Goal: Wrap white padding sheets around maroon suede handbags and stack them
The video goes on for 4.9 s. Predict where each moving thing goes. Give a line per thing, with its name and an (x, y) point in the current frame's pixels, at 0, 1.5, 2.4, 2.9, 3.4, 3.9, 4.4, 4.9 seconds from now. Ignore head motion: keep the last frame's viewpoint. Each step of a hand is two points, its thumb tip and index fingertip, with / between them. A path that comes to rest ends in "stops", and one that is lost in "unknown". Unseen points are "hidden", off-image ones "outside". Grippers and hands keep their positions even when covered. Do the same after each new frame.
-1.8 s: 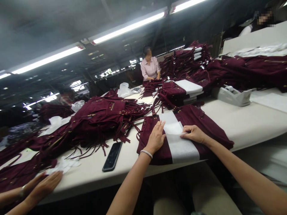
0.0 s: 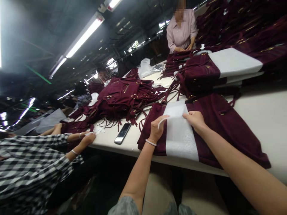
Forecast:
maroon suede handbag: (195, 130) (184, 131) stops
left hand: (164, 119)/(167, 116) (169, 129)/(176, 126) (169, 128)/(174, 127) (172, 134)/(175, 139) unknown
right hand: (183, 115)/(184, 118) (183, 111)/(184, 113) (194, 106)/(196, 110) (178, 108)/(184, 112) (181, 112)/(184, 117) (185, 111)/(187, 114) (183, 114)/(186, 115) (185, 114)/(188, 116)

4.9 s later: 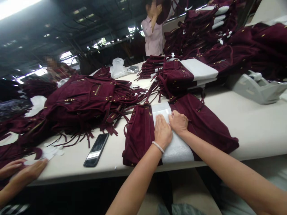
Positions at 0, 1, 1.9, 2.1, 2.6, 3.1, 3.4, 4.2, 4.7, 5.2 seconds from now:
right hand: (171, 115)/(173, 116) (178, 133)/(183, 137) (178, 130)/(180, 134) (177, 131)/(181, 136) (168, 134)/(176, 137) (167, 137)/(170, 138) (167, 131)/(167, 133) (172, 134)/(174, 136) (179, 138)/(179, 139) (181, 137)/(182, 140)

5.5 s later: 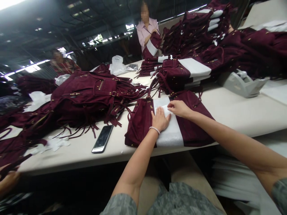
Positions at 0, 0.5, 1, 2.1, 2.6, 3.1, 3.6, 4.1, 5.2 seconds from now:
piece of clear tape: hidden hidden hidden hidden hidden (264, 69) (267, 85) (261, 92) (166, 107)
left hand: (170, 114)/(163, 108) (160, 116)/(154, 113) (156, 112)/(154, 110) (166, 113)/(166, 110) stops
right hand: (170, 108)/(169, 108) (166, 115)/(164, 112) (165, 116)/(162, 114) (198, 91)/(194, 91) (248, 75)/(251, 80) (261, 66)/(263, 70) (263, 82)/(269, 86) (263, 89)/(262, 91) (165, 101)/(165, 102)

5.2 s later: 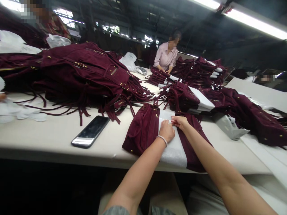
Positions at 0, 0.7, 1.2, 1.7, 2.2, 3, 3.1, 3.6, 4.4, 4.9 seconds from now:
white padding sheet: (173, 140) (172, 139) (172, 140) (171, 139) (171, 140) (170, 139) (169, 140) (168, 134) stops
left hand: (173, 129)/(173, 125) (173, 129)/(173, 126) (170, 127)/(172, 126) (168, 127)/(172, 126) (169, 127)/(172, 125) (167, 127)/(171, 124) (168, 127)/(171, 124) stops
right hand: (172, 116)/(172, 117) (171, 117)/(171, 118) (167, 120)/(171, 121) (170, 129)/(175, 129) (173, 125)/(169, 120) (201, 109)/(199, 105) (220, 110)/(218, 107) (241, 122)/(240, 126) (248, 125)/(247, 128) (252, 124)/(252, 128)

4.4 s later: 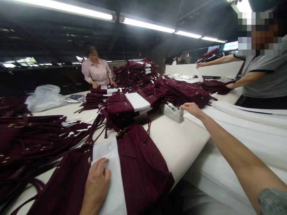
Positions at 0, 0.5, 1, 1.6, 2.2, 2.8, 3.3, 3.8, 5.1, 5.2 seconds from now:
white padding sheet: (111, 177) (111, 177) (110, 179) (114, 189) (116, 189) (116, 188) (120, 184) (118, 185) (116, 186) (115, 186)
piece of clear tape: (178, 108) (181, 108) (185, 115) (164, 118) (99, 164) (96, 167) (101, 163) (99, 166) (98, 168) (97, 168)
left hand: (105, 168)/(108, 160) (105, 168)/(108, 160) (105, 168)/(108, 160) (106, 171)/(111, 164) (96, 178)/(104, 167) (97, 177)/(103, 167) (97, 179)/(104, 171) (95, 182)/(104, 173) (94, 180)/(96, 179) (94, 180)/(95, 180)
right hand: (179, 107)/(181, 109) (180, 106)/(183, 107) (183, 113)/(185, 115) (163, 118)/(164, 119) (95, 156)/(99, 155) unknown

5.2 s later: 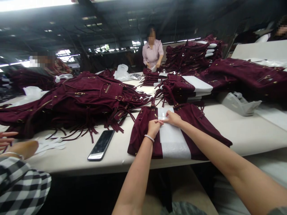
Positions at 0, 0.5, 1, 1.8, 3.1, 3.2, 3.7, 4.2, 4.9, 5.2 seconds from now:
maroon suede handbag: (176, 132) (176, 132) (176, 132) (176, 132) (168, 133) (169, 134) (180, 133) (178, 132) (176, 133) (175, 134)
right hand: (163, 121)/(167, 117) (163, 124)/(161, 119) (162, 120)/(160, 116) (166, 146)/(163, 145) (207, 120)/(206, 125) (208, 124)/(206, 129) (209, 127)/(199, 120) (205, 126)/(197, 120) (207, 142)/(206, 129) (213, 145)/(208, 132)

